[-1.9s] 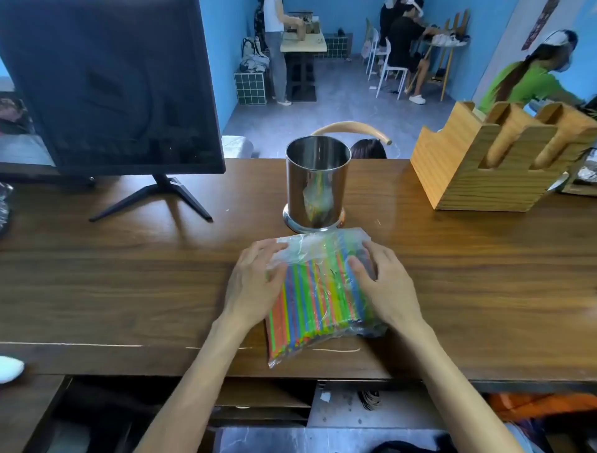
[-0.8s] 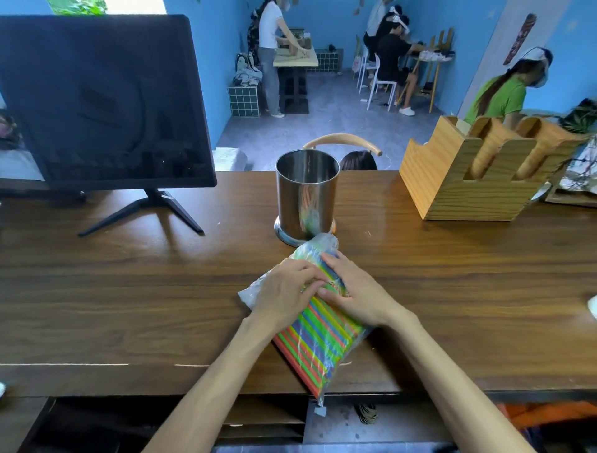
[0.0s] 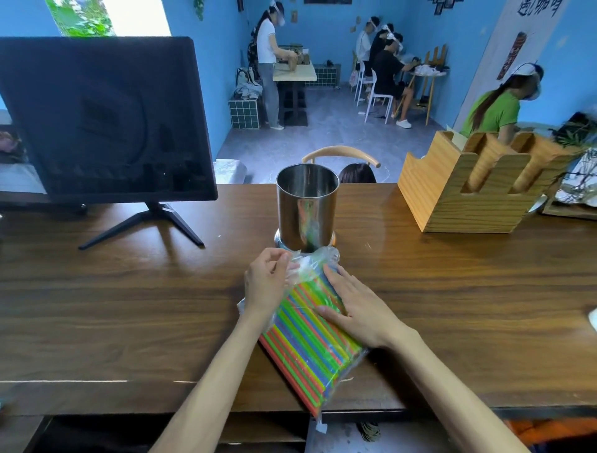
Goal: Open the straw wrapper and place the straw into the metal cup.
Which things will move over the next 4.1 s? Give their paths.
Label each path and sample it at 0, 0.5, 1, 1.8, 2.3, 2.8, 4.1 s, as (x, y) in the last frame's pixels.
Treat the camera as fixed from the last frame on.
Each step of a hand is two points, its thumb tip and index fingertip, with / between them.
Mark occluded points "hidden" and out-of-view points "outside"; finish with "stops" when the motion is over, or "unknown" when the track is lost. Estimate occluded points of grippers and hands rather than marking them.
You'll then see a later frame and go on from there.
plastic bag of colorful straws: (306, 336) (299, 332) (307, 340) (306, 329) (311, 328) (310, 324) (308, 304)
left hand: (287, 253)/(290, 256) (251, 248)/(249, 245) (310, 293)/(299, 270) (257, 253)/(259, 258) (255, 288)/(233, 273) (298, 304)/(260, 283) (303, 278)/(272, 279)
right hand: (317, 306)/(324, 264) (319, 311)/(316, 274) (320, 289)/(318, 268) (306, 243)/(311, 243) (312, 268)/(323, 244) (313, 284)/(340, 262) (311, 280)/(335, 290)

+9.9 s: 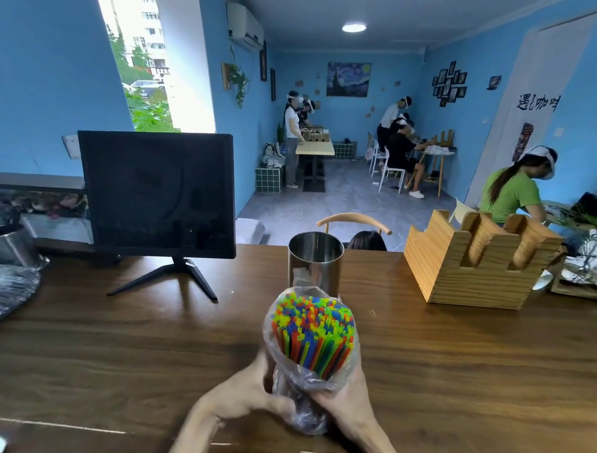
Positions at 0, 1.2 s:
left hand: (303, 403)/(280, 317) (332, 375)/(272, 286)
right hand: (293, 391)/(335, 321) (294, 368)/(329, 304)

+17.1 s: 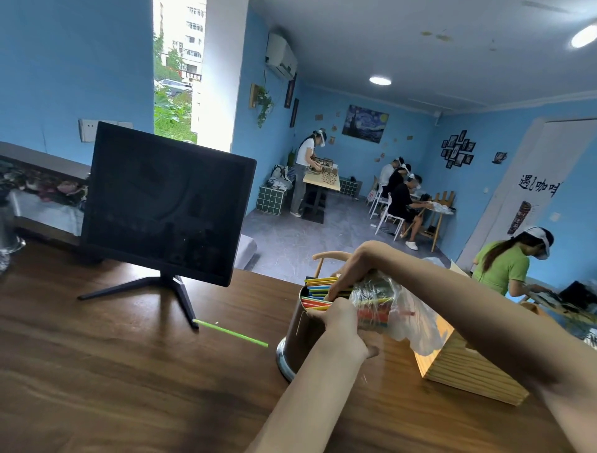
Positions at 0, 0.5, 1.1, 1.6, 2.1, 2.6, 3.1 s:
plastic bag of colorful straws: (368, 304) (368, 307) (376, 306) (380, 309) (383, 313) stops
left hand: (347, 309)/(336, 310) (312, 258)/(303, 247) (331, 270)/(334, 273) (334, 273)/(335, 290) (334, 271)/(340, 264) (336, 274)/(339, 281) (336, 278)/(340, 286)
right hand: (324, 300)/(323, 272) (332, 293)/(335, 273) (333, 291)/(333, 267) (339, 294)/(336, 272) (338, 291)/(338, 276) (347, 265)/(349, 271) (351, 260)/(347, 266)

